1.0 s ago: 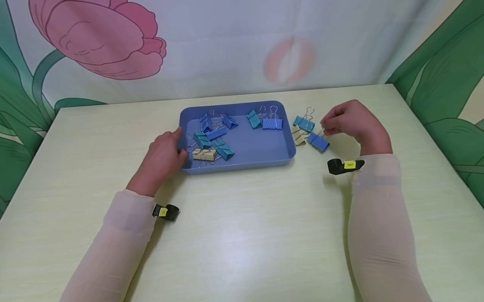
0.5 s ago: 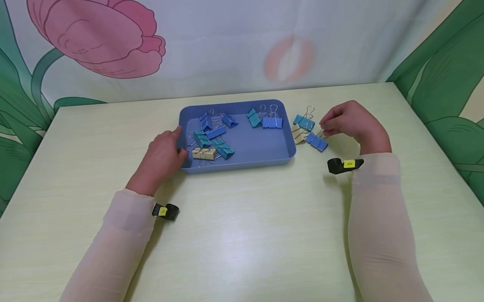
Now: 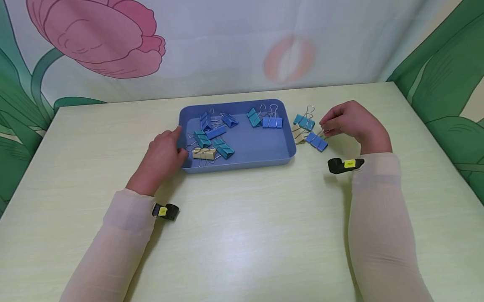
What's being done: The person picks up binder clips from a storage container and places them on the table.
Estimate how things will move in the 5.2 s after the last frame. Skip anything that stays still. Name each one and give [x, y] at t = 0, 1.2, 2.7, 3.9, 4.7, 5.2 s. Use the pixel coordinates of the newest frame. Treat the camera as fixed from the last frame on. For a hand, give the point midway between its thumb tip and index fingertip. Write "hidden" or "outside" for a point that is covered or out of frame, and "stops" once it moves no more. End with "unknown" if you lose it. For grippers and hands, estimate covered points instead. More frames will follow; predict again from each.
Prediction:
right hand: [308, 128] [298, 107] [274, 106] [261, 109] [261, 114] [261, 116]

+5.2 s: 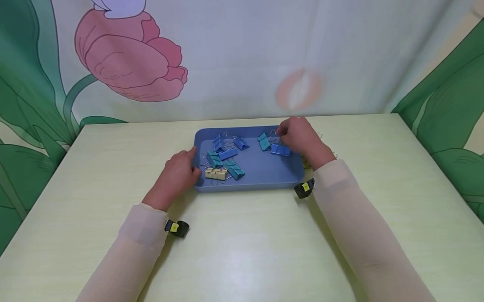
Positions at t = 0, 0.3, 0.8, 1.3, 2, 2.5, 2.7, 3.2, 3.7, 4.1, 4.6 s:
blue binder clip: [281, 149] [279, 150] [278, 151] [282, 141] [304, 129] [320, 129] [325, 130] [333, 135] [332, 141] [331, 147] [329, 150]
right hand: [271, 138] [269, 140] [271, 140] [278, 132] [301, 121] [316, 119] [320, 119] [326, 122] [325, 130] [325, 135] [323, 137]

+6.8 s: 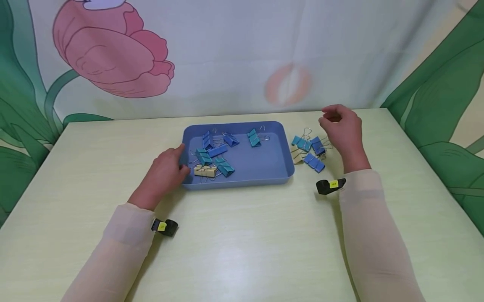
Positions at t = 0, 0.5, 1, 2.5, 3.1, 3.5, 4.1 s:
right hand: [308, 118] [293, 118] [280, 120] [253, 129] [251, 132] stops

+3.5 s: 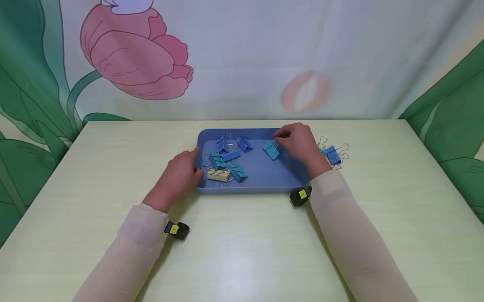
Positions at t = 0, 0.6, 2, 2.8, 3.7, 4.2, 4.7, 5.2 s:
teal binder clip: [271, 150] [272, 152] [279, 144] [293, 146] [308, 151] [315, 155] [317, 161] [315, 169]
right hand: [267, 139] [266, 140] [276, 136] [291, 139] [306, 144] [312, 148] [312, 153] [309, 158]

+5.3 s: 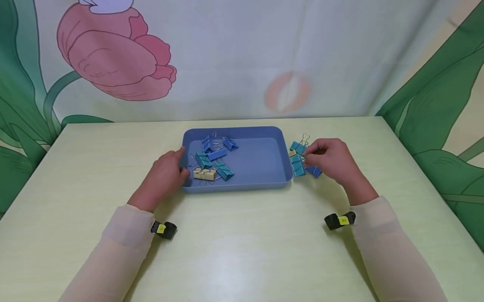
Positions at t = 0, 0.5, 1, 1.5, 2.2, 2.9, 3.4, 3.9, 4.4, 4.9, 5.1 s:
teal binder clip: [298, 166] [297, 171] [297, 176] stops
right hand: [292, 155] [291, 161] [291, 164] [291, 164] [290, 164] [292, 161] [294, 152] [286, 149] [274, 150] [261, 151] [254, 151]

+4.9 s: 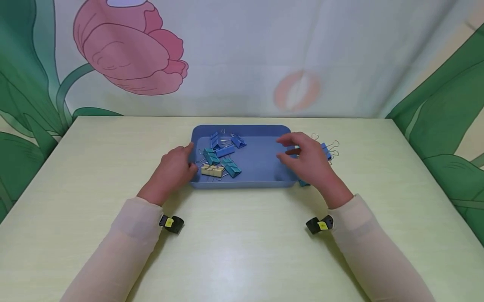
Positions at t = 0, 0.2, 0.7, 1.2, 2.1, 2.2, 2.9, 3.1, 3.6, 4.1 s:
teal binder clip: [231, 167] [231, 167] [231, 167] [231, 167] [229, 164] [229, 164] [234, 166] [235, 165] [241, 163] [241, 158]
right hand: [269, 149] [263, 149] [243, 151] [233, 155] [217, 164] [216, 165] [225, 164] [229, 161] [235, 157] [237, 155]

